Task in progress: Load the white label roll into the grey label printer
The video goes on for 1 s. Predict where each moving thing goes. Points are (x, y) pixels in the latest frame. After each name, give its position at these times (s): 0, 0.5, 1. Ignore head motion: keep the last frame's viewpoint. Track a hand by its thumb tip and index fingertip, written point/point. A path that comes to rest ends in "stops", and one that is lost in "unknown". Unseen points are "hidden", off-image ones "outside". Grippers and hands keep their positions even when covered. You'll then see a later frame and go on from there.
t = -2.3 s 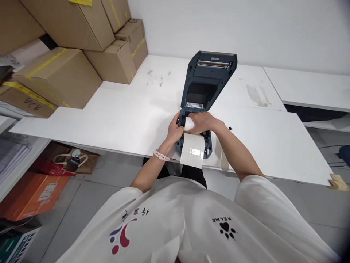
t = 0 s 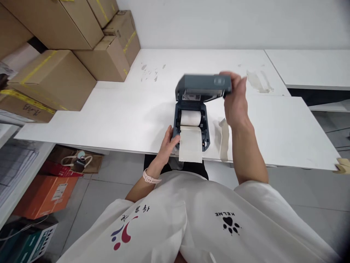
grey label printer with hinged lid: (194, 113) (192, 123) (192, 123)
left hand: (179, 134)/(171, 124) (185, 131)/(180, 122) (180, 143)/(168, 135)
right hand: (245, 79)/(217, 73) (204, 134)/(207, 119) (203, 134)/(208, 118)

